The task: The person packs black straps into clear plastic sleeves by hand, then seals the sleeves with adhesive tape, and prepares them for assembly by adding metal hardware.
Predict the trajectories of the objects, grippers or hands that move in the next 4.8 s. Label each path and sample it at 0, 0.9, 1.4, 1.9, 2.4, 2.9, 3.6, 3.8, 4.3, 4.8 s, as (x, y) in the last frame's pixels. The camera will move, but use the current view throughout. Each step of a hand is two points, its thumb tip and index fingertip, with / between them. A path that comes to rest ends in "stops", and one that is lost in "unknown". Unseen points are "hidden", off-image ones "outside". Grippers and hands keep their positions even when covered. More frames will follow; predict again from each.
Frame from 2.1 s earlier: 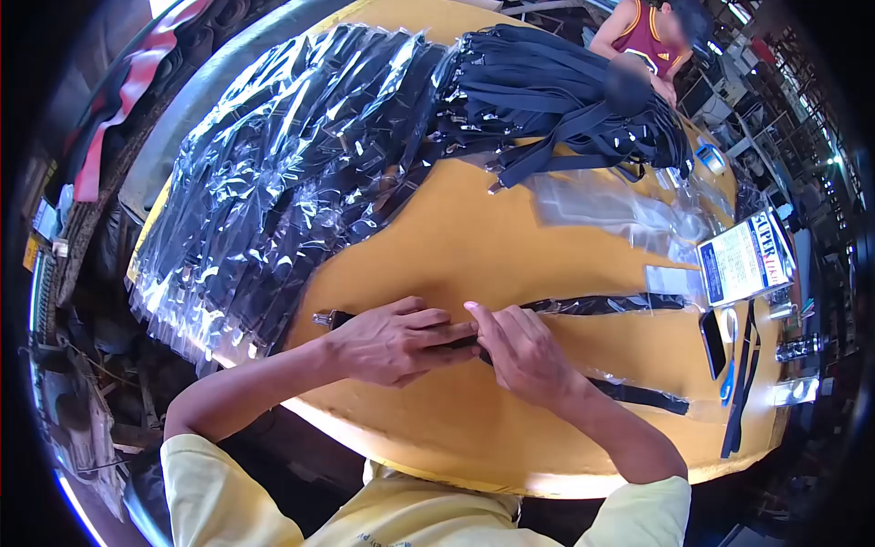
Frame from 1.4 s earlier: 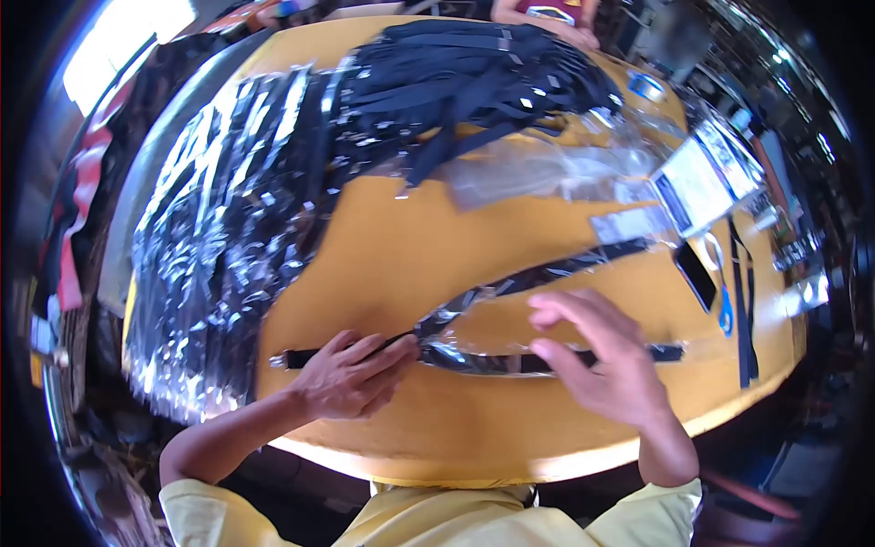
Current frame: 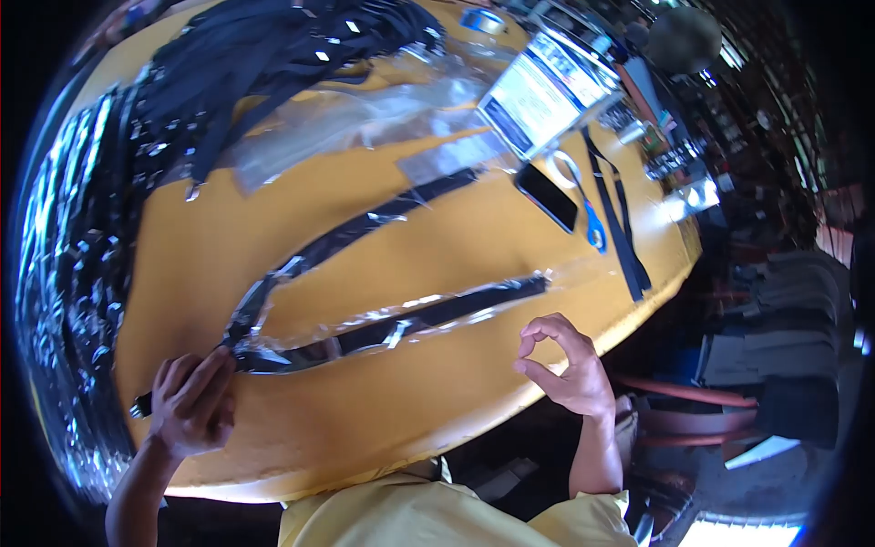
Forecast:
left hand: (220, 401)/(223, 364) (226, 403)/(229, 369) (225, 401)/(230, 369) (223, 402)/(226, 366) (221, 399)/(229, 366) (224, 404)/(238, 378) (263, 429)/(243, 369) (276, 428)/(244, 363) (266, 426)/(240, 358) (268, 417)/(235, 346)
right hand: (519, 366)/(522, 332) (229, 362)/(196, 331) (232, 357)/(194, 324) (235, 357)/(204, 306) (243, 345)/(227, 274) (241, 350)/(220, 291) (238, 333)/(227, 278) (238, 335)/(230, 278) (241, 277)/(231, 248) (270, 316)/(254, 310)

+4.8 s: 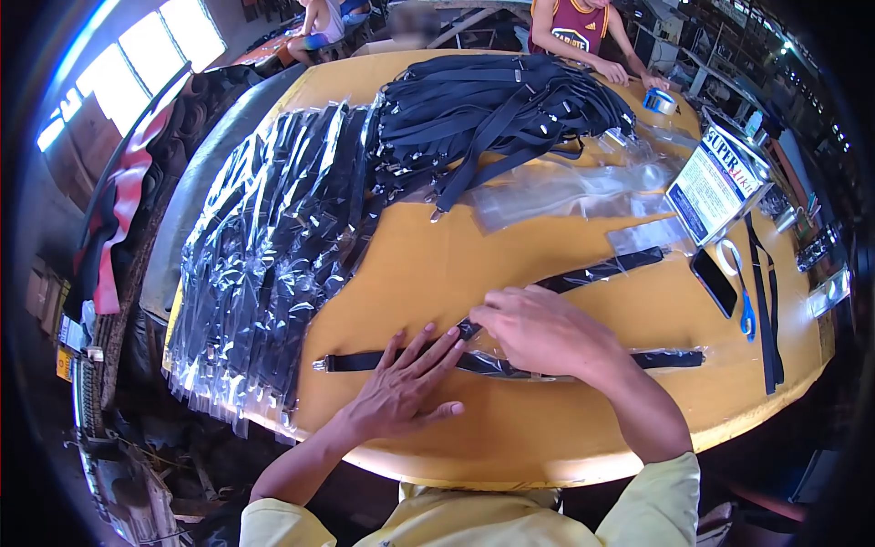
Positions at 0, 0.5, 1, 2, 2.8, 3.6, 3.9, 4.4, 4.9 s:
black Y-shaped suspender strap with metal clips: (454, 349) (451, 353) (429, 331) (290, 318) (290, 326) (283, 325) (285, 328) (287, 325) (299, 316)
long clear plastic sleeve: (574, 279) (574, 279) (574, 279) (493, 292) (511, 291) (431, 295) (413, 297) (452, 294) (460, 291)
left hand: (457, 405)/(457, 342) (336, 394)/(316, 361) (388, 378)/(392, 355) (214, 301)/(200, 318) (536, 347)/(541, 289) (509, 303)/(519, 273) (487, 271)/(505, 271) (477, 285)/(474, 271) (438, 315)/(464, 290)
right hand: (505, 324)/(491, 317) (405, 370)/(387, 341) (378, 346)/(376, 326) (566, 331)/(582, 279) (647, 281)/(663, 277) (549, 248)/(549, 223) (486, 268)/(489, 251) (518, 340)/(525, 288) (501, 348)/(521, 290)

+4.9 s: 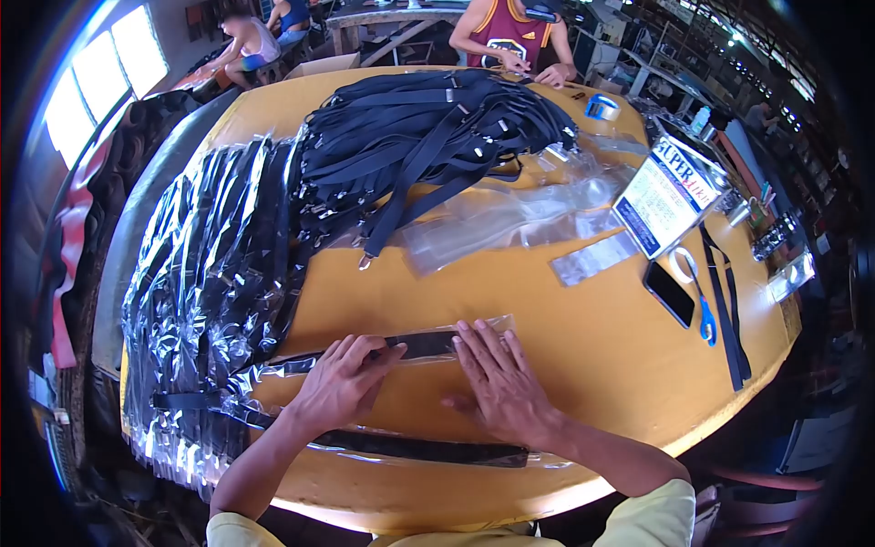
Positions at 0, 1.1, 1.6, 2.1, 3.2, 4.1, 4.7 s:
black Y-shaped suspender strap with metal clips: (235, 392) (234, 380) (243, 377) (263, 383) (255, 389) (275, 397) (265, 389)
long clear plastic sleeve: (396, 347) (386, 345) (405, 343) (418, 341) stops
small piece of clear tape: hidden hidden hidden hidden hidden (661, 436) (674, 451)

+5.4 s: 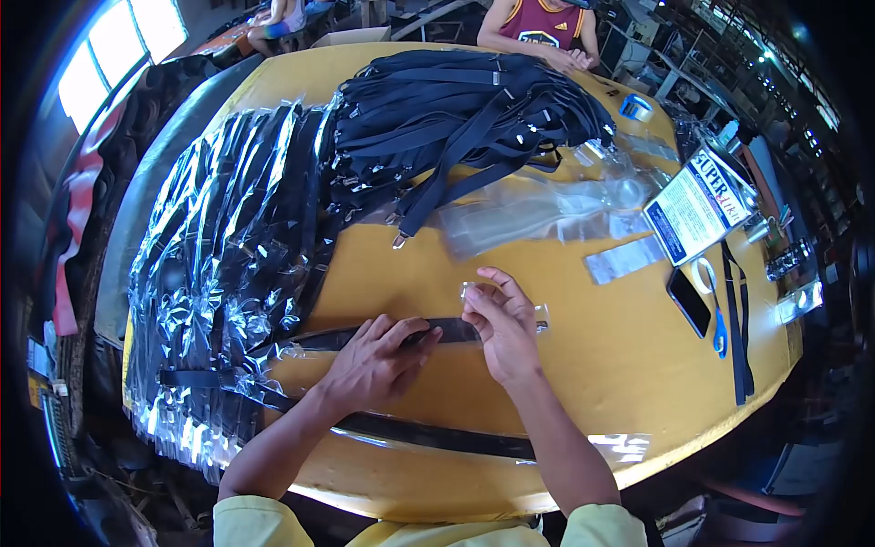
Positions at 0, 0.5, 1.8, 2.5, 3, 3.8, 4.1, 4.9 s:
black Y-shaped suspender strap with metal clips: (250, 372) (259, 363) (267, 366) (263, 348) (270, 341) (277, 347) (265, 350) (262, 361)
long clear plastic sleeve: (417, 332) (429, 327) (432, 325) (423, 323) (426, 323) (435, 324) (424, 325) (420, 327)
small piece of clear tape: (468, 290) (454, 293) (440, 296) hidden hidden hidden hidden hidden
left hand: (416, 361)/(438, 335) (415, 345)/(424, 307) (417, 306)/(413, 242) (426, 334)/(415, 277) (432, 334)/(416, 282) (432, 335)/(417, 279) (431, 335)/(417, 270) (393, 344)/(380, 283)

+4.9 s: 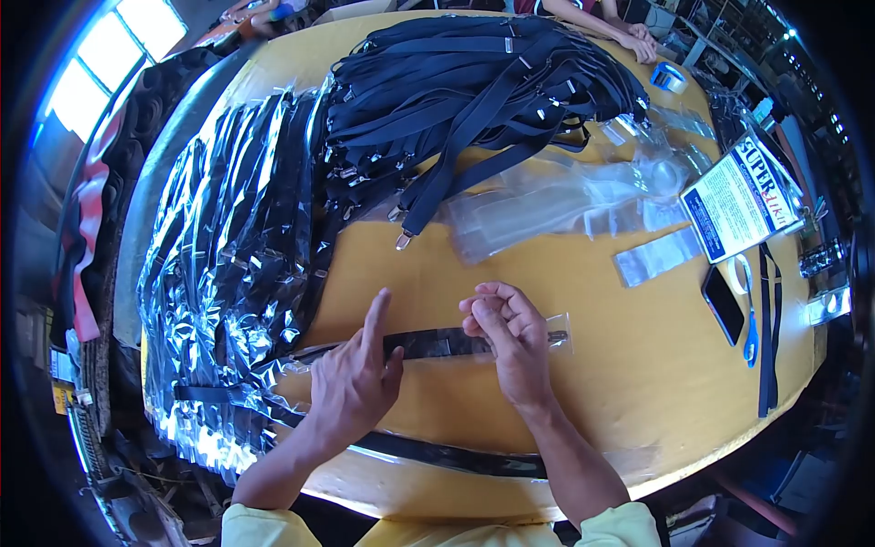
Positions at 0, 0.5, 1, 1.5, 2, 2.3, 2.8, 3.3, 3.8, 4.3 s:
black Y-shaped suspender strap with metal clips: (260, 386) (256, 396) (258, 416) (294, 453) (292, 466) (291, 474) (295, 468) (297, 500) (313, 486) (340, 481)
long clear plastic sleeve: (451, 458) (451, 458) (451, 458) (451, 458) (487, 429) (486, 432) (484, 438) (490, 445) (493, 433) (497, 439)
left hand: (397, 360)/(379, 296) (466, 411)/(447, 339) (475, 404)/(451, 328) (482, 466)/(497, 421) unknown
right hand: (480, 303)/(476, 288) (498, 289)/(477, 285) (522, 274)/(484, 278) (772, 455)/(781, 399) (655, 456)/(666, 456) (659, 451)/(672, 452) (666, 455)/(674, 451) (655, 467)/(680, 458) (665, 455)/(685, 444) (677, 463)/(692, 454)

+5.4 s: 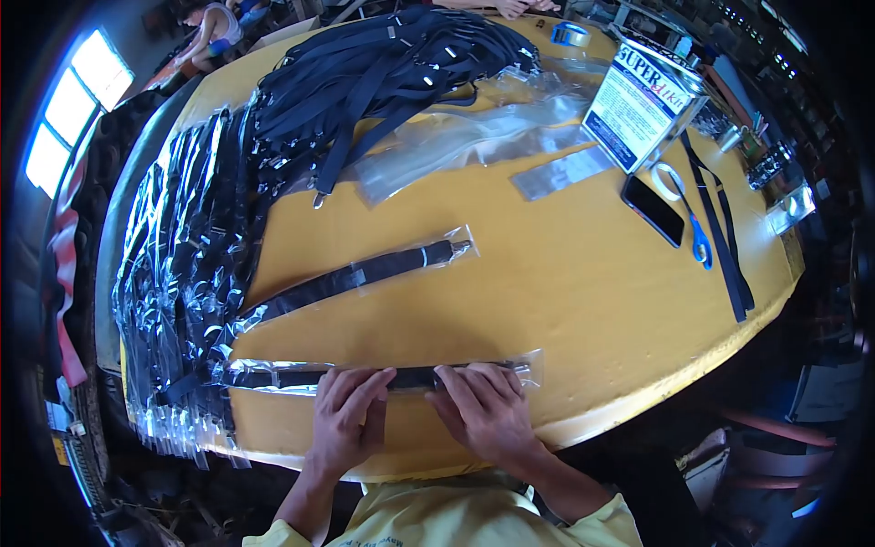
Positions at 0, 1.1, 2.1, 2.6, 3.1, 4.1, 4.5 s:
black Y-shaped suspender strap with metal clips: (219, 358) (222, 346) (237, 342) (233, 343) (232, 344) (236, 349) (222, 348)
small piece of clear tape: hidden hidden hidden hidden hidden (665, 369) (664, 393)
left hand: (378, 394)/(388, 371) (401, 417)/(425, 385) (409, 407)/(427, 382) stops
right hand: (438, 398)/(441, 363) (430, 427)/(431, 394) (527, 379)/(564, 330) (532, 360)/(551, 333) (635, 362)/(647, 352) (671, 382)/(674, 363) (673, 392)/(694, 364)

